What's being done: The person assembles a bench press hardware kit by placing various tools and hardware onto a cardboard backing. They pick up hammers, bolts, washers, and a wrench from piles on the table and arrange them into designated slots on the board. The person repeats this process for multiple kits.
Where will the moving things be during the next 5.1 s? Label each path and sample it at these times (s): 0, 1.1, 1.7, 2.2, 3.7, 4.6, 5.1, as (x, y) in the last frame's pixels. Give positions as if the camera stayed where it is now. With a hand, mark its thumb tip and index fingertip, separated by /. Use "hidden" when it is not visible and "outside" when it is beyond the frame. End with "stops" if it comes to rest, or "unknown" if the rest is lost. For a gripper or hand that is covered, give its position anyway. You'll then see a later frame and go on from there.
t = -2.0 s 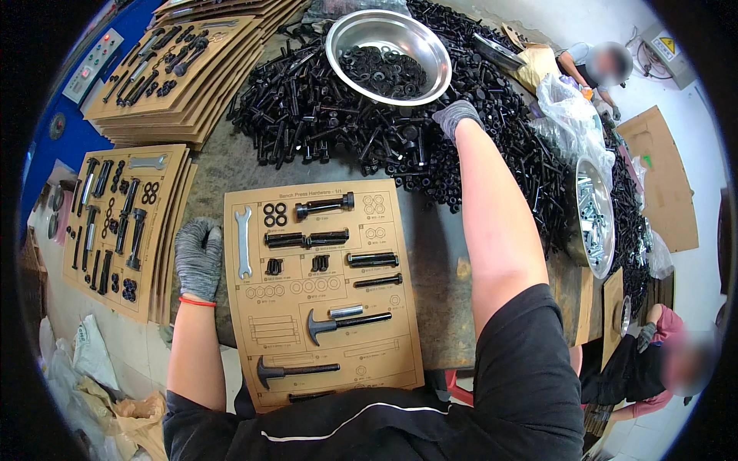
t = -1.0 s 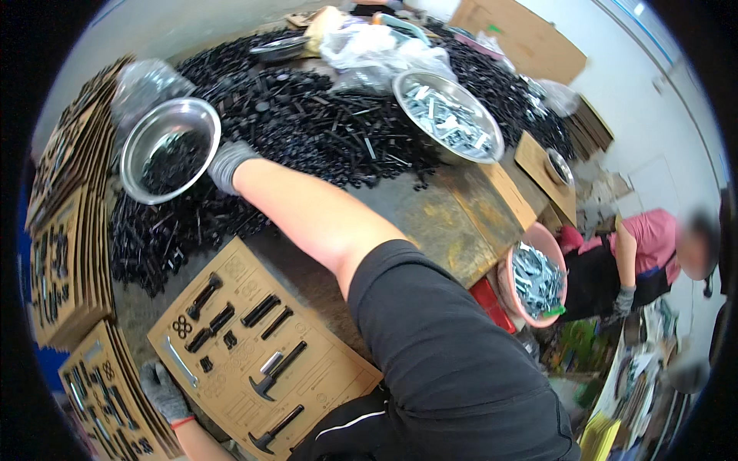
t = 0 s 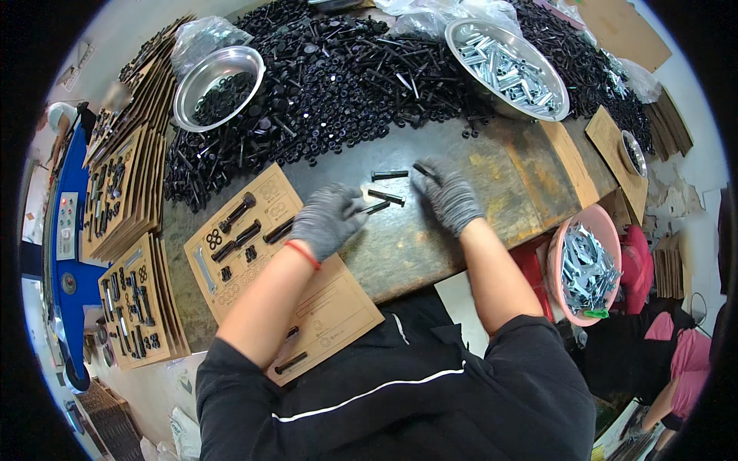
bunch of black bolts: (389, 196) (409, 191) (423, 197) (423, 212) (242, 316) stops
left hand: (362, 217)/(359, 199) (316, 146)/(317, 138) (193, 294)/(193, 294) (211, 325)/(210, 321) (227, 317)/(207, 302) (196, 310)/(191, 308) (198, 312)/(195, 310)
right hand: (421, 179)/(419, 164) (409, 206)/(413, 191) (424, 211)/(431, 201) (432, 215)/(436, 212) (310, 246)/(317, 217) (525, 89)/(527, 87) (508, 62)/(522, 63)

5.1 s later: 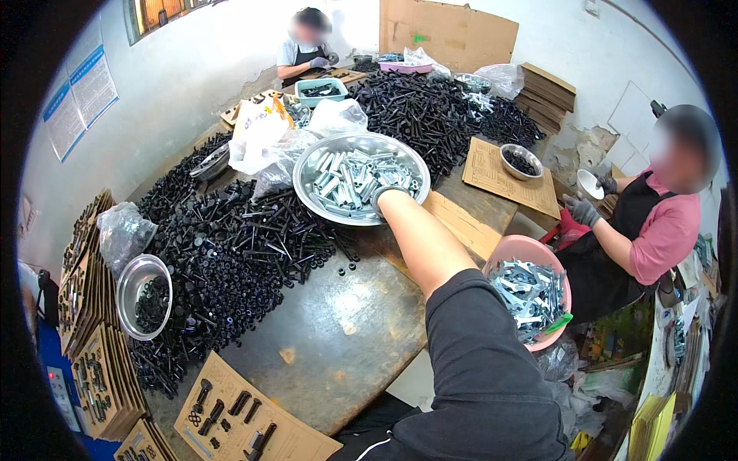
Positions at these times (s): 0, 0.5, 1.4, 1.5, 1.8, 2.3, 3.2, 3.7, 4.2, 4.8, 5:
silver metal sleeve: hidden (333, 317) outside stops
long black bolt: hidden hidden hidden hidden outside (294, 440) stops
bunch of black washers: hidden hidden hidden hidden hidden hidden hidden (157, 285) (240, 428) (237, 434) (235, 439)
left hand: outside outside outside outside outside outside outside outside outside (251, 448)/(234, 437) (249, 450)/(233, 439)
right hand: (358, 172)/(373, 162) (338, 321)/(340, 311) outside outside outside/(274, 459) (302, 432)/(297, 430) (160, 288)/(162, 287) (159, 288)/(160, 282) (241, 425)/(244, 417) (253, 438)/(241, 427) (254, 441)/(241, 431)

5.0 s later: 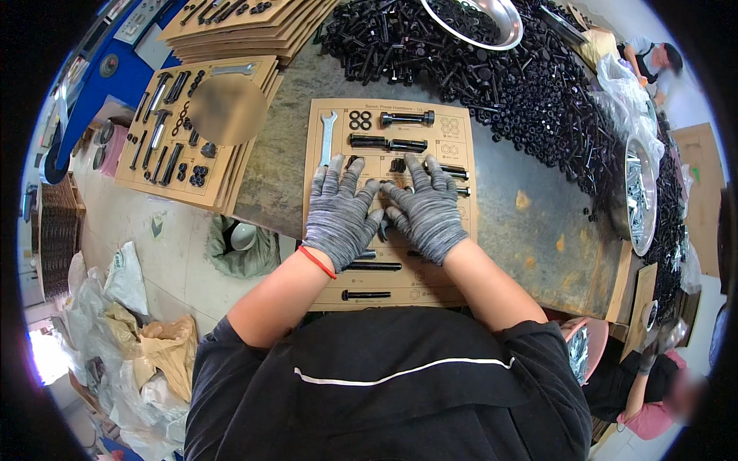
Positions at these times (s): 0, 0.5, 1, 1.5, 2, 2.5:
left hand: (379, 211)/(373, 183) (385, 208)/(381, 182) (376, 209)/(369, 183) (337, 197)/(330, 167) (294, 183)/(285, 167) (333, 170)/(331, 151)
right hand: (391, 209)/(388, 186) (404, 207)/(402, 184) (412, 210)/(413, 190) (462, 175)/(470, 153) (498, 136)/(510, 130) (504, 197)/(518, 178)

